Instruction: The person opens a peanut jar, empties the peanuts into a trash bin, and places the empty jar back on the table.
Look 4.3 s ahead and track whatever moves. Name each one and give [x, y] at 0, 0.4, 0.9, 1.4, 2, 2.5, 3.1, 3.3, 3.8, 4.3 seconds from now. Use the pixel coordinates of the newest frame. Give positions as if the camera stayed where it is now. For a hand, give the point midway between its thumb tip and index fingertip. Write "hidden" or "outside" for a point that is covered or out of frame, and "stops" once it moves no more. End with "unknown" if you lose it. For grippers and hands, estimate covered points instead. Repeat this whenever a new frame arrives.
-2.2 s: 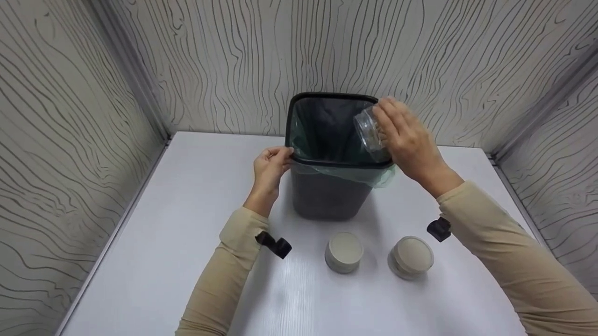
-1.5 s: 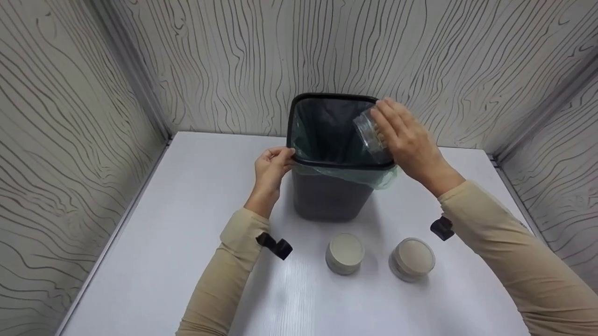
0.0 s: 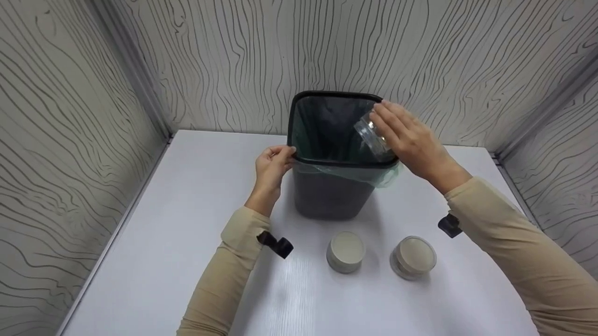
clear open plastic jar: [376, 133] [373, 134] [372, 135] [374, 134] [374, 136] [378, 137] [385, 136] [387, 137] [390, 138] [391, 144]
right hand: [389, 129] [385, 134] [382, 135] [382, 135] [384, 138] [389, 136] [403, 137] [403, 140] [405, 144] [405, 152]

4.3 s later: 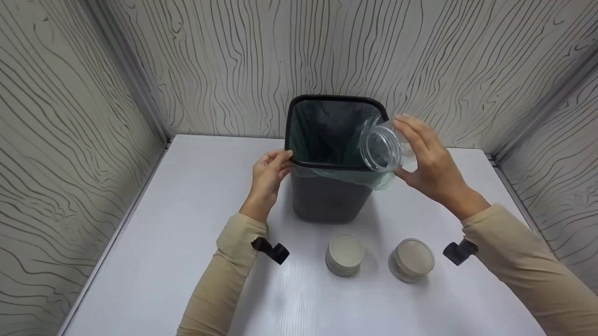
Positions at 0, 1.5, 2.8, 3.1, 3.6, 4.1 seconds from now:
clear open plastic jar: [388, 147] [380, 173] [348, 212] [344, 216] [332, 223] [326, 224]
left hand: [296, 161] [286, 171] [275, 212] [272, 216] [266, 219] [263, 223]
right hand: [401, 154] [390, 180] [355, 219] [350, 223] [339, 230] [332, 231]

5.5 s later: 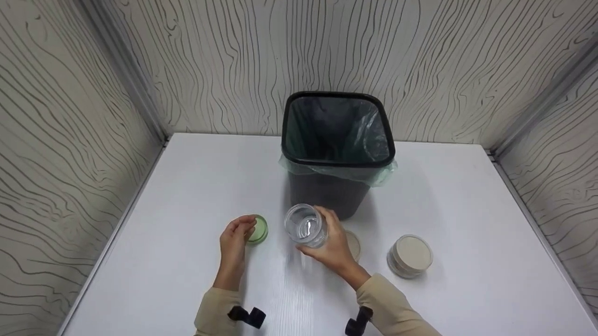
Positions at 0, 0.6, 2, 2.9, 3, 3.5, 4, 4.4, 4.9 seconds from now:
clear open plastic jar: [306, 227] [298, 230] [290, 235] [290, 231] stops
right hand: [313, 234] [306, 239] [300, 246] [298, 241] stops

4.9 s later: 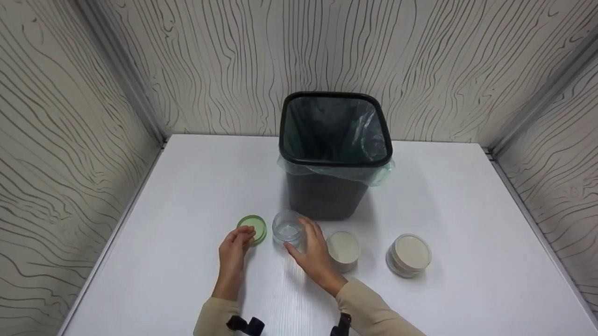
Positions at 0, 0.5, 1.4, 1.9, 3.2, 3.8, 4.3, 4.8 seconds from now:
left hand: [256, 238] [258, 238] [263, 237] [265, 237] [266, 239] [271, 239] stops
right hand: [299, 239] [304, 242] [328, 243] [337, 245] [350, 249] [353, 257] [349, 261] [349, 260]

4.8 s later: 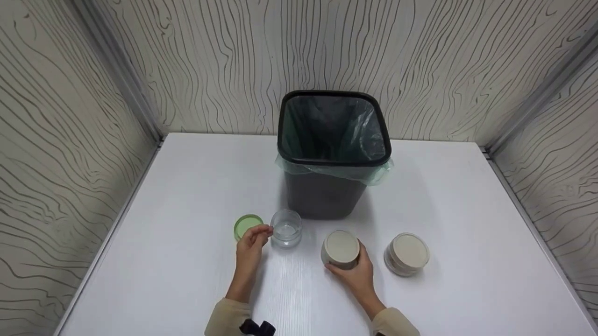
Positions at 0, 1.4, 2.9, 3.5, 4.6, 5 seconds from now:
jar with beige lid: [340, 251] [338, 245] [331, 250] [325, 255] [323, 262] [324, 261]
left hand: [274, 237] [280, 234] [319, 249] [331, 260] [335, 268] [336, 267]
right hand: [347, 259] [344, 254] [336, 258] [332, 262] [330, 269] [331, 269]

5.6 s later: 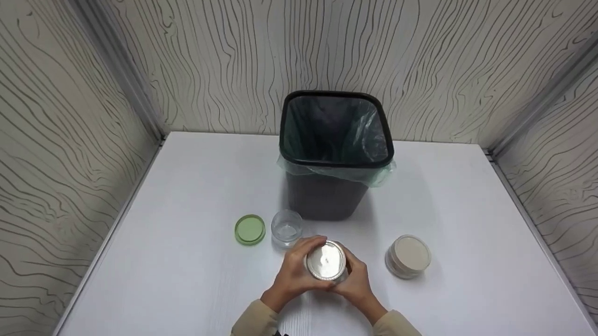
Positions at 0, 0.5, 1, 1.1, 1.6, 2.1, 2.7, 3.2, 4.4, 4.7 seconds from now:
jar with beige lid: [326, 262] [328, 252] [330, 250] [329, 252] [332, 256] stops
left hand: [338, 268] [339, 257] [339, 255] [338, 256] stops
right hand: [333, 270] [338, 261] [337, 257] [338, 258] [339, 262] stops

